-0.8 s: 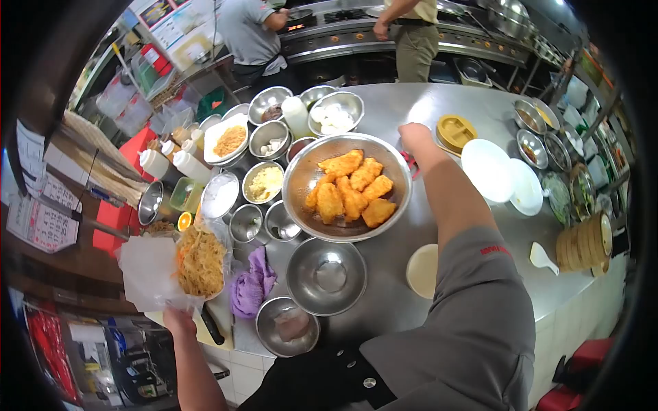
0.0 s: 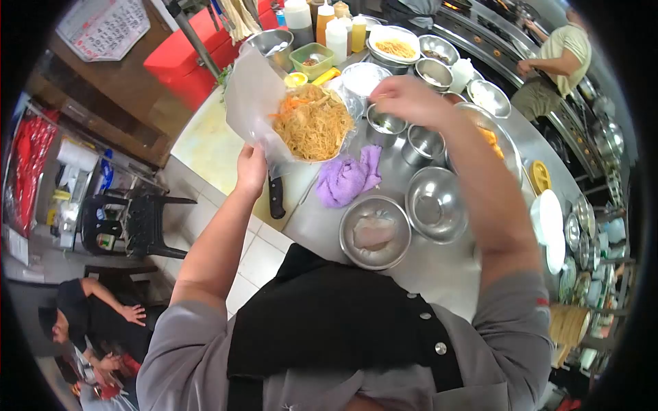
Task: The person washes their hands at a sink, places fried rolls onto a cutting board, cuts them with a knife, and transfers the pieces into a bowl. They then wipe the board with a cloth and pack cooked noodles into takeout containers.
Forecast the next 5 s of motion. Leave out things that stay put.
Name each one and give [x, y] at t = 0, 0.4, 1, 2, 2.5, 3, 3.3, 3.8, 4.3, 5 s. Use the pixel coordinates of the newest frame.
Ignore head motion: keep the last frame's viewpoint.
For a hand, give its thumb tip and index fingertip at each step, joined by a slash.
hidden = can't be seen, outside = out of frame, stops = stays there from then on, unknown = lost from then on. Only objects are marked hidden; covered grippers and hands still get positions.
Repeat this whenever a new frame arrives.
white takeout box of noodles with plastic liner: [296, 118] [301, 119] [289, 113] [279, 115] [217, 136] [162, 281] [165, 271] [189, 353] outside outside
left hand: [259, 137]/[264, 137] [271, 130]/[278, 128] [261, 132]/[275, 130] [251, 139]/[264, 137] [197, 169]/[208, 157] [172, 310]/[180, 296] [185, 298]/[186, 283] [227, 337]/[221, 342] outside outside
right hand: [377, 101]/[372, 97] [342, 125]/[344, 139] [340, 137]/[340, 142] [318, 106]/[307, 111] [268, 119]/[262, 117] [178, 250]/[175, 250] [176, 220]/[174, 233] [158, 304]/[170, 320] outside outside

